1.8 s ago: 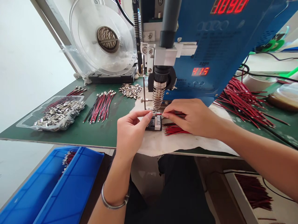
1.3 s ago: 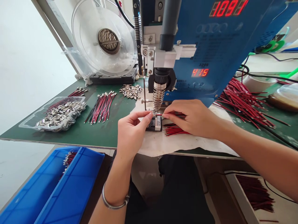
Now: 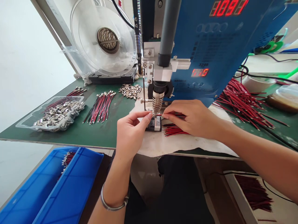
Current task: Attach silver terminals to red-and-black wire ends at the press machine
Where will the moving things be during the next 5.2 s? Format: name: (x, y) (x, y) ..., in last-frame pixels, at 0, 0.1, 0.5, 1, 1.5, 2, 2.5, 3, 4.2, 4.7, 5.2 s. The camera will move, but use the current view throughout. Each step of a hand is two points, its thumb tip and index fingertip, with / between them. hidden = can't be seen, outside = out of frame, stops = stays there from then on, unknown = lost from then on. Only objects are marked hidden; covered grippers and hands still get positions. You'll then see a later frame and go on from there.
left hand: (152, 114)/(152, 115) (153, 114)/(152, 114) (152, 115)/(152, 115) (152, 115)/(152, 116) (152, 113)/(151, 117) (154, 113)/(153, 117) (149, 109)/(148, 115) (134, 115)/(133, 130) stops

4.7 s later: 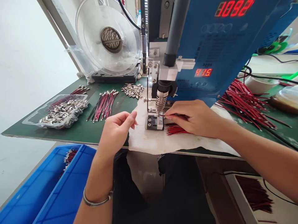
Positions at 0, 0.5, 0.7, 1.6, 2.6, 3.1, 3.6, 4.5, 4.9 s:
red-and-black wire: (176, 115) (175, 114) (176, 114) (128, 127) hidden hidden hidden hidden hidden
small silver terminal: (159, 114) (159, 114) (158, 114) (113, 92) hidden hidden hidden hidden hidden
red-and-black wire: hidden hidden hidden hidden hidden (176, 122) (177, 122) (173, 113) (172, 115)
left hand: (135, 114)/(135, 127) (135, 115)/(135, 128) (134, 114)/(134, 127) (132, 122)/(133, 144) (98, 94)/(84, 104) unknown
right hand: (168, 115)/(164, 121) (168, 114)/(164, 119) (167, 115)/(164, 119) (174, 134)/(174, 135) (172, 122)/(172, 129) (175, 126)/(174, 128) (174, 122)/(175, 127) (170, 112)/(167, 116) (169, 114)/(167, 119)

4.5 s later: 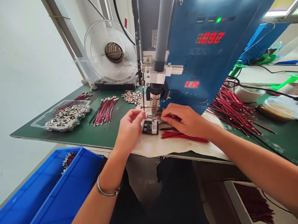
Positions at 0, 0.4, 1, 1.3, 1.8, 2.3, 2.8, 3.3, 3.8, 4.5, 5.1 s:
small silver terminal: (143, 111) (142, 112) (145, 114) (147, 116) (151, 119) stops
left hand: (148, 112)/(143, 116) (148, 113)/(141, 115) (144, 113)/(145, 113) (148, 113)/(141, 115) (152, 118)/(149, 118) (153, 118)/(151, 119) (152, 118)/(150, 121) stops

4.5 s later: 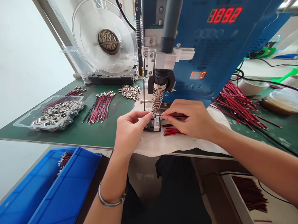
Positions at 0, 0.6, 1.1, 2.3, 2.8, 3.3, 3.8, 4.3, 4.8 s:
left hand: (154, 114)/(152, 116) (153, 114)/(151, 117) (153, 114)/(151, 117) (153, 114)/(151, 116) (153, 114)/(151, 116) (152, 112)/(150, 116) (153, 114)/(151, 118) (150, 107)/(145, 121) (147, 106)/(141, 125)

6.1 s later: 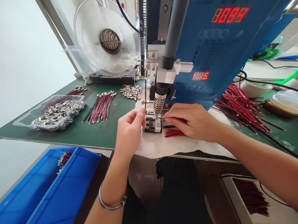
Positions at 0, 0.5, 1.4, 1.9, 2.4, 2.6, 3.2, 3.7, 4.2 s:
red-and-black wire: (175, 119) (175, 119) (177, 123) (182, 125) (182, 152) (182, 156) (187, 162) (186, 160) (96, 107)
small silver terminal: (157, 116) (157, 116) (158, 122) (161, 123) (174, 115) (173, 117) (171, 123) (171, 123) (97, 79)
left hand: (150, 106)/(141, 125) (149, 107)/(142, 126) (146, 108)/(142, 126) (148, 131)/(159, 146) (186, 137)/(192, 148) (187, 143)/(195, 152) (193, 151)/(205, 160) (188, 149)/(197, 156) (99, 101)/(103, 110)
right hand: (168, 116)/(162, 123) (167, 117)/(162, 123) (166, 122)/(164, 126) (170, 124)/(168, 131) (180, 136)/(174, 135) (181, 140)/(174, 142) (181, 149)/(174, 145) (178, 148)/(172, 146) (170, 130)/(174, 137)

